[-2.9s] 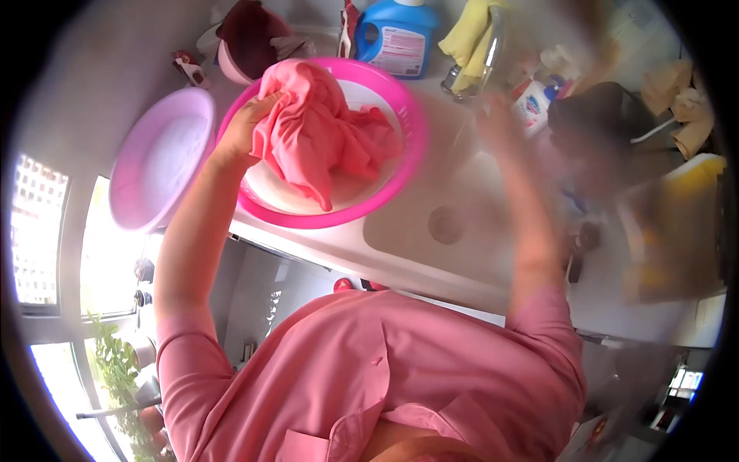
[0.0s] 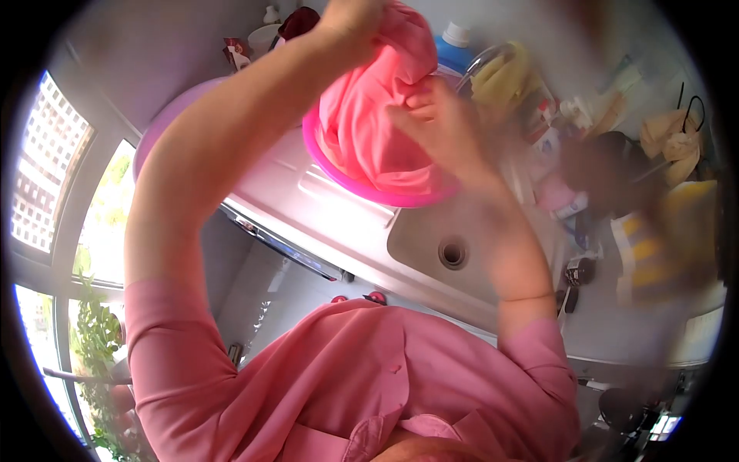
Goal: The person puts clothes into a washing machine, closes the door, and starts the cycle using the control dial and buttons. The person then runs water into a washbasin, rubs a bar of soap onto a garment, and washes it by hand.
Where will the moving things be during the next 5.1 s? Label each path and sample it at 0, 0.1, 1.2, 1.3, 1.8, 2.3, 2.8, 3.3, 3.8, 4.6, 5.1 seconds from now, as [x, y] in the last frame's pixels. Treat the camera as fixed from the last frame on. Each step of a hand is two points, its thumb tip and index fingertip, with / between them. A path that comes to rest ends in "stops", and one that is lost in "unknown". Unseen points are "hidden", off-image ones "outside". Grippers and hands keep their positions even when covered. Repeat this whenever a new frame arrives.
coral pink garment: [375, 115] [379, 130] [395, 130] [395, 123] [396, 111] [406, 106] [376, 96] [386, 121] [435, 115] [448, 94] [444, 85]
left hand: [386, 9]/[389, 2] [402, 27]/[416, 17] [314, 61]/[321, 58] [315, 44]/[320, 44] [320, 34]/[324, 41] [339, 83]/[338, 85] [299, 70]/[308, 75] [379, 26]/[388, 33] [416, 35]/[425, 39] [347, 13]/[355, 14] outside
right hand: [406, 102]/[420, 84] [386, 105]/[406, 82] [473, 120]/[458, 101] [482, 118]/[471, 99] [512, 107]/[510, 99] outside outside [404, 97]/[421, 80] [541, 65]/[529, 53] [617, 59]/[613, 58] [621, 74]/[619, 67]

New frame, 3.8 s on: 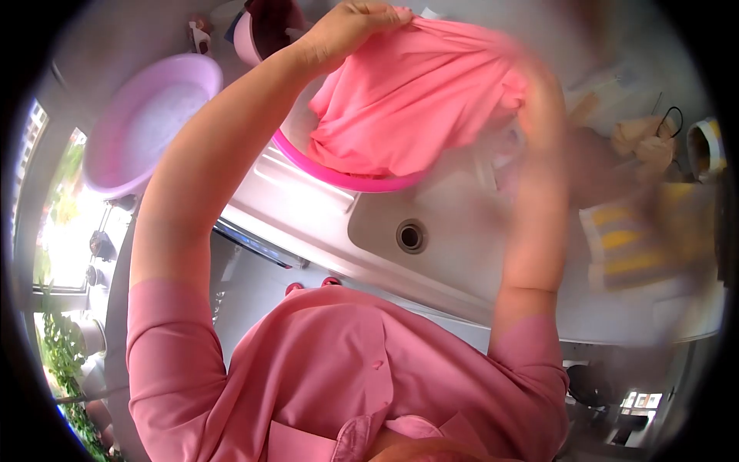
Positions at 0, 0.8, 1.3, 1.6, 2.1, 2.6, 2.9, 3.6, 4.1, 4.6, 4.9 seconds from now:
coral pink garment: [410, 98] [426, 78] [423, 69] [434, 67] [426, 70] [422, 73] [425, 76] [404, 92] [324, 174] [305, 180] [282, 170]
left hand: [403, 15]/[410, 20] outside outside outside outside outside outside/[317, 0] [284, 4]/[286, 14] [216, 150]/[214, 142] [217, 179]/[214, 173] [214, 183]/[216, 173]
right hand: [525, 59]/[513, 46] [602, 65]/[596, 62] [604, 79]/[603, 72] [603, 73]/[589, 63] [591, 81]/[571, 74] [627, 84]/[611, 72] [659, 95]/[643, 74] [601, 118]/[584, 104] [457, 244]/[461, 259] [403, 225]/[404, 226] [389, 148]/[391, 138]

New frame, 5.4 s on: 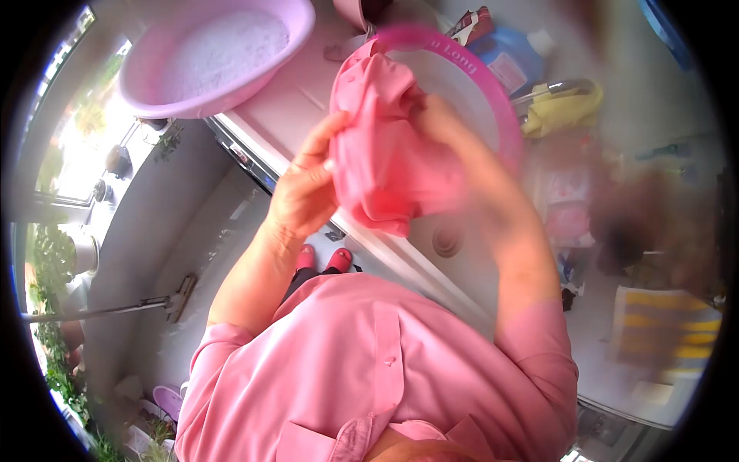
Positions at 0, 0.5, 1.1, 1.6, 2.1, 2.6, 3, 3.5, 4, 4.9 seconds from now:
coral pink garment: [381, 144] [481, 131] [552, 118] [552, 107] [529, 98] [475, 116] [426, 106] [491, 114] [530, 138] [526, 174]
left hand: [336, 162]/[345, 115] [420, 154]/[432, 139] [456, 112]/[459, 117] outside/[432, 4] outside outside/[379, 9] outside outside outside [525, 136]/[514, 139]
right hand: [415, 112]/[416, 107] [558, 85]/[539, 68] [671, 53]/[659, 38] unknown

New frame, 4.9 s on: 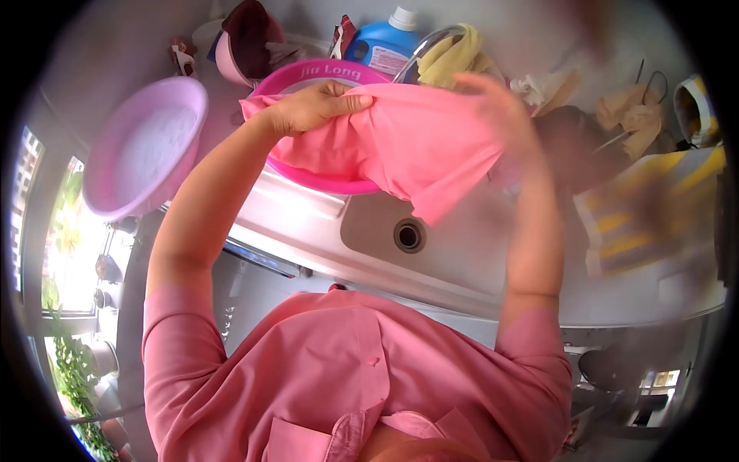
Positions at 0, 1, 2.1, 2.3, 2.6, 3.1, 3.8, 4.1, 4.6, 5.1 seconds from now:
coral pink garment: [398, 139] [370, 138] [362, 140] [369, 131] [357, 146] [353, 127] [337, 139] [334, 143] [346, 150] [344, 138]
left hand: [373, 107]/[376, 116] [349, 77]/[353, 80] [339, 77]/[346, 86] [343, 73]/[347, 82] [340, 82]/[348, 88] [336, 74]/[338, 79] [354, 159]/[356, 137] [344, 145]/[346, 127] [338, 139]/[338, 121] [352, 147]/[356, 123]
right hand: [473, 103]/[462, 86] [413, 81]/[413, 87] [395, 92]/[392, 95] [416, 87]/[409, 86] [397, 116]/[396, 110] [377, 70]/[372, 68] [359, 158]/[357, 135] [362, 137]/[360, 137] [388, 129]/[383, 124] [370, 134]/[364, 124]

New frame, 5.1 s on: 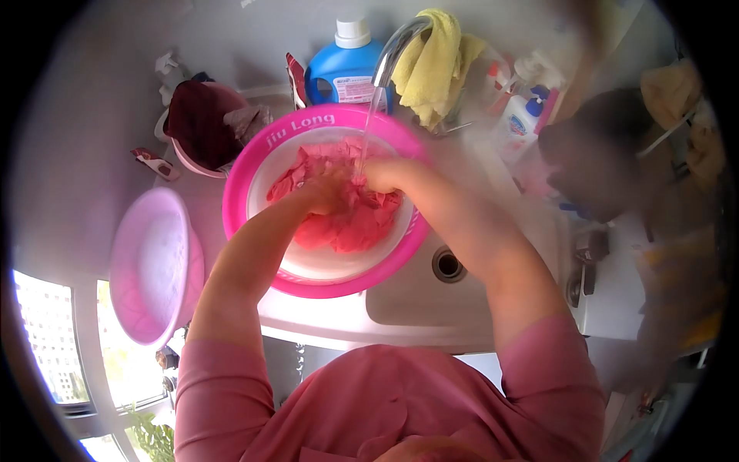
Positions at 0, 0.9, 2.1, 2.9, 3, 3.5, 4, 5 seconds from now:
coral pink garment: [341, 202] [320, 226] [305, 322] [284, 320] [269, 333] [288, 363] [284, 292] [303, 318]
left hand: [351, 215]/[349, 178] [321, 258]/[319, 253] [289, 335]/[272, 330] [211, 298]/[218, 300] [177, 313]/[181, 318] [210, 359]/[234, 351] [238, 283]/[269, 286] [259, 305]/[291, 292]
right hand: [369, 187]/[360, 174] [444, 118]/[452, 110] [329, 307]/[318, 276] [397, 216]/[389, 213] [388, 218]/[388, 214] [323, 214]/[324, 225] [276, 198]/[294, 202] [488, 190]/[506, 164]

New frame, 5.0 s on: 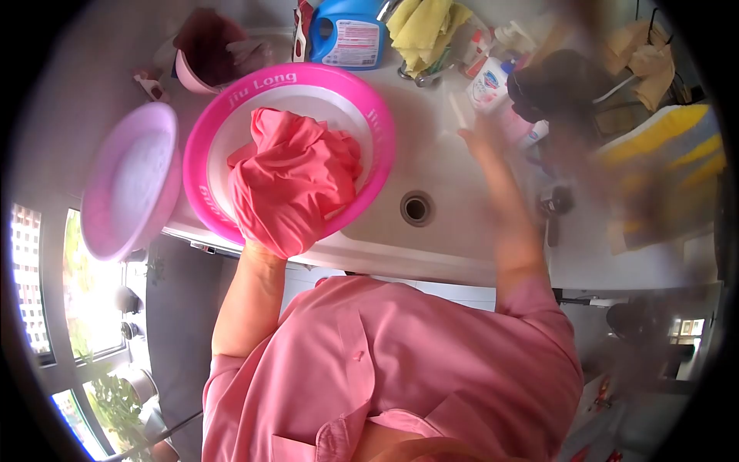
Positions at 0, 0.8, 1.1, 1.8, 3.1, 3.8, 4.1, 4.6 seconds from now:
coral pink garment: [291, 179] [283, 185] [273, 193] [294, 217] [280, 180] [262, 194] [282, 190] [278, 181]
white soap bar: [461, 112] [443, 119] [285, 110] [258, 119] [300, 88] [245, 148] [259, 134] [186, 182]
left hand: [251, 163]/[286, 149] [248, 156]/[289, 131] [227, 162]/[262, 128] [255, 175]/[300, 137] [242, 155]/[267, 132] [213, 151]/[244, 126] [239, 124]/[264, 119] [164, 160]/[180, 151]
right hand: [459, 130]/[478, 111] [464, 113]/[431, 119] [301, 147]/[304, 97] [269, 157]/[294, 117] [305, 113]/[312, 69] [267, 177]/[247, 129] [279, 165]/[272, 114] [401, 148]/[395, 150]

